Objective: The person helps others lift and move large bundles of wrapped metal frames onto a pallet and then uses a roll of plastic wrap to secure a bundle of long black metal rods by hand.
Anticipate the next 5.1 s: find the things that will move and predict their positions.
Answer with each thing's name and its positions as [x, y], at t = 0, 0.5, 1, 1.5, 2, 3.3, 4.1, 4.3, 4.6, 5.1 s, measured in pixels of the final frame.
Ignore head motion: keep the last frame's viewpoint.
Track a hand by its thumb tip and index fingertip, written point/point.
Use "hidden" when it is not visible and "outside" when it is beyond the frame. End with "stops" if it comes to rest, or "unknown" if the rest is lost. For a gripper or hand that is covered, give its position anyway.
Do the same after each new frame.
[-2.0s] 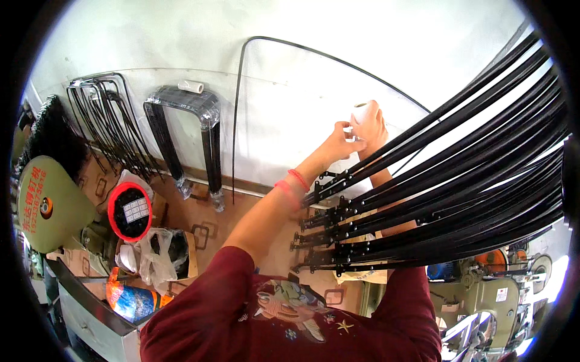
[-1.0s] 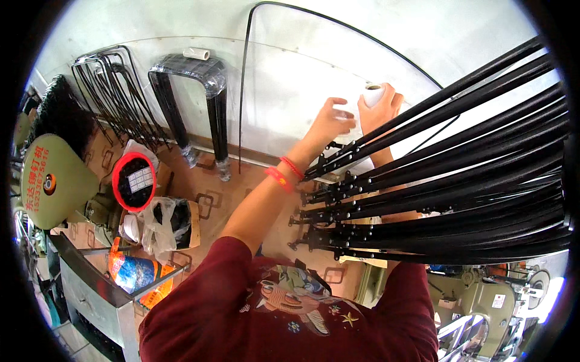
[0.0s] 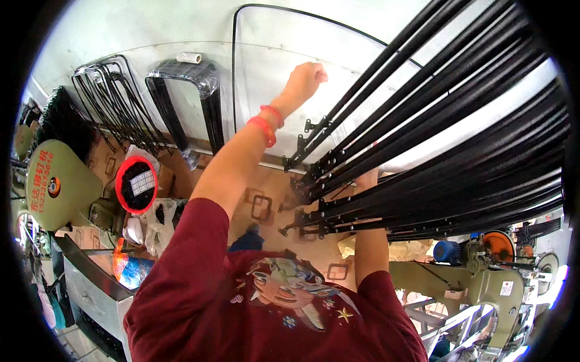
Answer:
roll of clear plastic wrap: [368, 166] [363, 214] [350, 285] [310, 290] [325, 214] [308, 203] [388, 135] [386, 160] [380, 205] [359, 284]
bundle of long black metal rods: [435, 131] [435, 131] [435, 131] [435, 131] [435, 131] [461, 131] [475, 145] [475, 145] [475, 145] [407, 184]
left hand: [321, 76]/[321, 77] [285, 77]/[280, 77] [326, 231]/[315, 232] [319, 282]/[325, 268] [327, 246]/[343, 199] [308, 228]/[324, 193] [381, 143]/[394, 129] [385, 151]/[398, 137] [362, 165]/[379, 158] [368, 250]/[355, 165]
right hand: [373, 155]/[363, 142] [405, 171]/[397, 156] [345, 301]/[373, 258] [302, 310]/[330, 300] [310, 232]/[339, 215] [372, 187]/[354, 160] [356, 218]/[357, 205] [435, 191]/[438, 185] [382, 161]/[395, 146] [344, 290]/[370, 269]

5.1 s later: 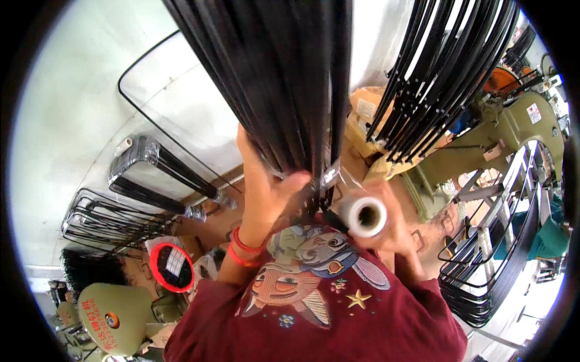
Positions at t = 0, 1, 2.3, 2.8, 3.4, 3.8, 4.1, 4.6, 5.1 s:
roll of clear plastic wrap: [362, 214] [245, 213] [333, 176] [310, 223] [240, 219] [240, 137] [265, 124] [343, 165] [321, 213]
bundle of long black metal rods: [285, 86] [311, 60] [300, 86] [293, 75] stops
left hand: [314, 179]/[248, 114] [268, 223]/[236, 202] [273, 165]/[249, 113] [293, 229]/[286, 212] [265, 221]/[238, 205] [233, 146]/[231, 135] [256, 129]/[265, 113] [281, 191]/[283, 186] [322, 222]/[313, 196]
right hand: [353, 230]/[359, 192] [321, 165]/[315, 151] [320, 194]/[326, 161] [307, 235]/[312, 201] [323, 145]/[315, 144] [292, 120]/[287, 119] [294, 130]/[293, 123] [333, 174]/[331, 150] [323, 226]/[317, 193]

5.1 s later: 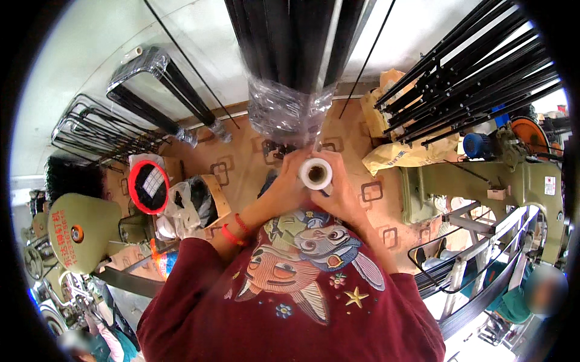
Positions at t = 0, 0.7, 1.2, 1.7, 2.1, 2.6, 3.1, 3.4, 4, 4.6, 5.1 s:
roll of clear plastic wrap: [315, 175] [227, 138] [293, 58] [356, 133] [317, 182] [250, 170] [239, 117] [261, 75] [328, 135] [305, 170] [273, 189]
bundle of long black metal rods: [292, 54] [292, 54] [292, 54] [292, 54] [292, 54] [292, 54] [292, 54] [292, 54] [373, 0] [311, 43] [311, 43]
left hand: [312, 184]/[313, 153] [233, 141]/[228, 126] [290, 68]/[294, 54] [277, 116]/[281, 100] [305, 192]/[311, 165] [265, 177]/[250, 162] [239, 117]/[232, 108] [267, 84]/[261, 72] [305, 121]/[287, 81] [298, 179]/[283, 153] [281, 199]/[258, 181]
right hand: [312, 189]/[318, 151] [319, 124]/[313, 119] [306, 73]/[303, 66] [335, 134]/[341, 117] [305, 192]/[315, 166] [295, 192]/[291, 191] [280, 83]/[272, 77] [257, 86]/[250, 79] [335, 131]/[335, 112] [315, 177]/[322, 150] [330, 152]/[326, 154]

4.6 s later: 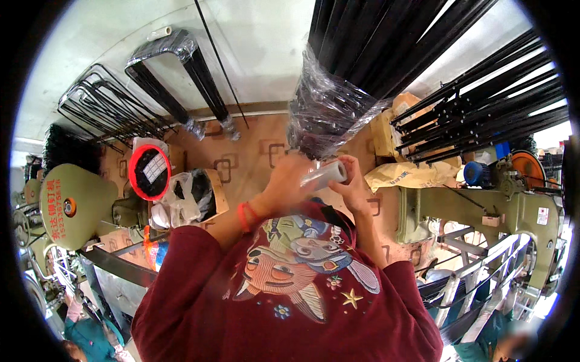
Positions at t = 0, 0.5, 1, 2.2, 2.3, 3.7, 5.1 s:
roll of clear plastic wrap: [324, 176] [289, 190] [271, 139] hidden hidden [325, 185] [281, 148]
bundle of long black metal rods: [372, 59] [372, 59] [372, 59] [389, 65] [392, 67] [392, 59] [381, 62]
left hand: [316, 183]/[307, 156] [296, 201]/[277, 180] [253, 140]/[248, 131] [299, 167]/[303, 129] [301, 168]/[304, 130] [296, 165]/[296, 155] [283, 155]/[275, 144]
right hand: [330, 184]/[340, 159] [346, 162]/[341, 163] [285, 137]/[276, 131] [328, 126]/[317, 124] [330, 128]/[319, 124] [339, 186]/[336, 167] [317, 149]/[299, 154]

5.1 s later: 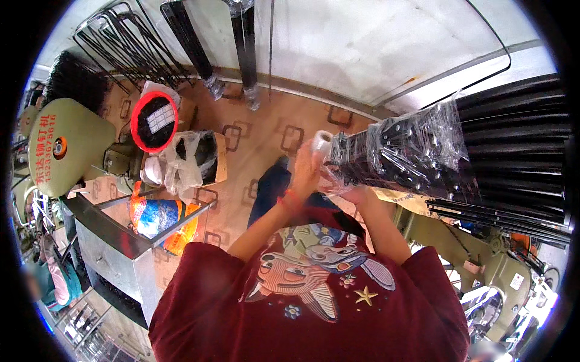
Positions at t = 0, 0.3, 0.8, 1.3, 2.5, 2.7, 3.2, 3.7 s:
roll of clear plastic wrap: [321, 148] [331, 150] [346, 154] [358, 157] [345, 123] [343, 117] [343, 120] [362, 142]
bundle of long black metal rods: [476, 145] [476, 145] [482, 114] [490, 94] [482, 107] [476, 108] [476, 106] [477, 100]
left hand: [322, 156]/[315, 141] [331, 153]/[335, 137] [335, 161]/[334, 158] [339, 132]/[334, 129] [348, 138]/[337, 126] [341, 139]/[333, 127] [351, 152]/[354, 139] [357, 137]/[357, 124]
right hand: [353, 157]/[332, 156] [365, 139]/[354, 135] [372, 140]/[366, 132] [373, 153]/[359, 148] [362, 126]/[353, 120] [360, 116]/[345, 111] [354, 114]/[339, 112] [380, 132]/[366, 124]

